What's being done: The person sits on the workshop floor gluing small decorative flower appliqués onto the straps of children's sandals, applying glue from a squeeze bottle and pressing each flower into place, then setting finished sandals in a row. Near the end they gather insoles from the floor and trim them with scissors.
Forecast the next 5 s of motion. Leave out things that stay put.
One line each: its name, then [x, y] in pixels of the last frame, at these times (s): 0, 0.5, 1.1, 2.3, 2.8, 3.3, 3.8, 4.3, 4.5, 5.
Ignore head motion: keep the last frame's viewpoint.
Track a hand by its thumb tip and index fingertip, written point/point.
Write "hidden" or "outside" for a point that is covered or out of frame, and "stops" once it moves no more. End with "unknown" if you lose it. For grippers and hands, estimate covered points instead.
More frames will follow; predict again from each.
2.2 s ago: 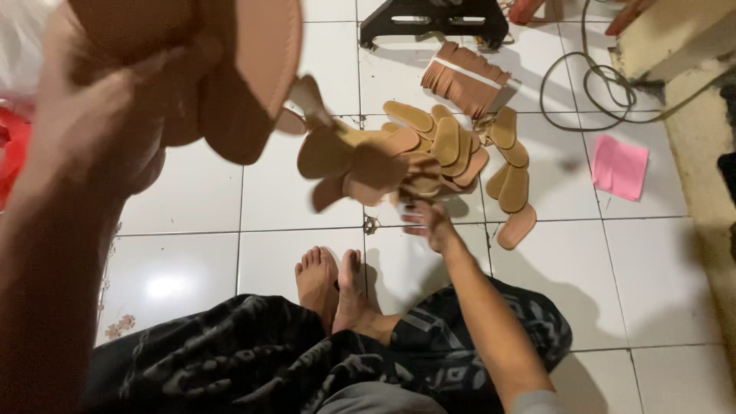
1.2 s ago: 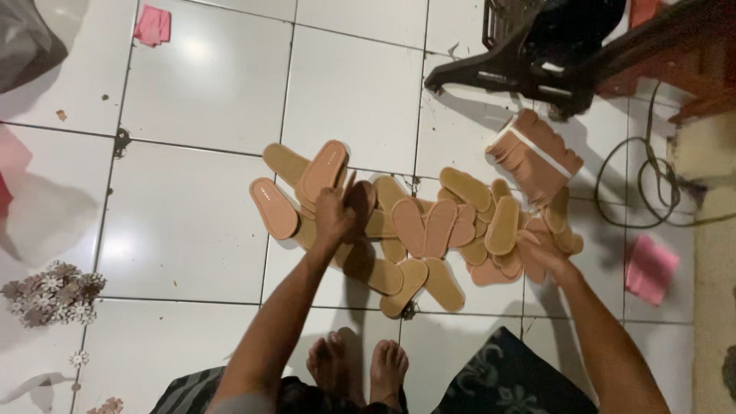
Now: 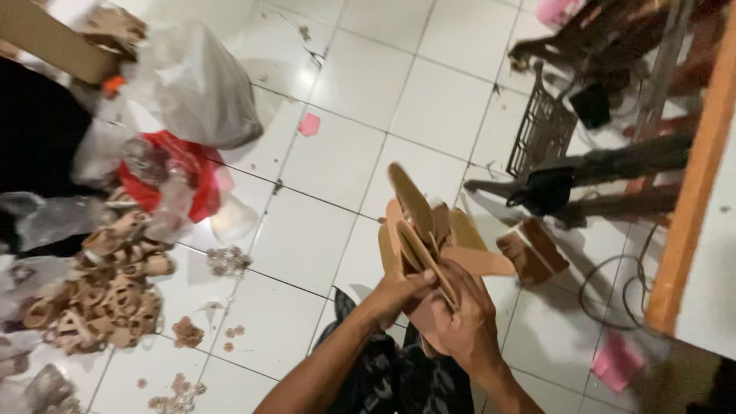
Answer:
bunch of tan stitched insoles: [431, 251] [443, 240] [389, 165] [31, 70] outside outside outside outside outside outside
red and yellow handled scissors: hidden outside outside outside outside [625, 123] outside hidden hidden hidden
left hand: [431, 275]/[427, 238] outside/[410, 303] outside/[373, 367] unknown
right hand: [442, 295]/[442, 263] outside/[412, 411] unknown

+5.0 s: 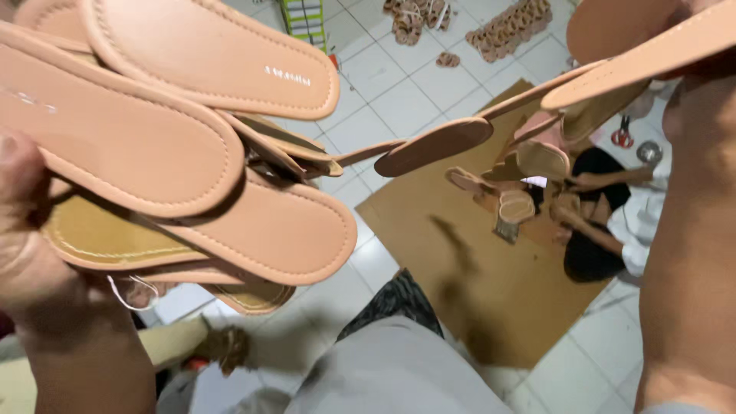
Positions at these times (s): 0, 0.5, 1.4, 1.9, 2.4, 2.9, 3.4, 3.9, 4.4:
bunch of tan stitched insoles: [241, 173] [286, 53] outside outside outside outside outside [330, 12] [330, 12]
red and yellow handled scissors: [578, 45] outside outside outside outside outside outside [339, 0] outside
left hand: [31, 160]/[50, 110] outside outside outside outside outside outside outside/[357, 1] outside
right hand: [677, 10]/outside outside outside outside outside outside outside [340, 13]/[331, 14] outside

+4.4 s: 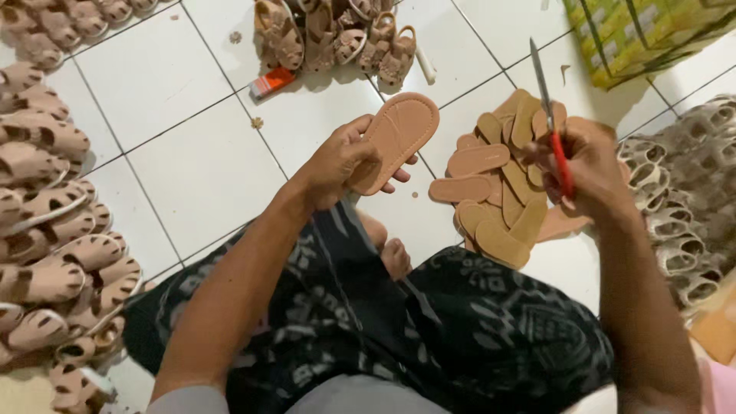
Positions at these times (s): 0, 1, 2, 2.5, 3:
red and yellow handled scissors: [554, 136] [465, 212] [446, 286] [444, 278] [435, 278]
single tan insole: [392, 141] [401, 192] [357, 188] [351, 188] [353, 202]
left hand: [380, 150]/[402, 126] [424, 215]/[427, 214] [374, 209]/[377, 203] [367, 209]/[369, 215] [364, 224]/[371, 219]
right hand: [534, 154]/[540, 158] [438, 228]/[440, 218] [484, 277]/[421, 323] [463, 267]/[427, 317] [465, 264]/[419, 318]

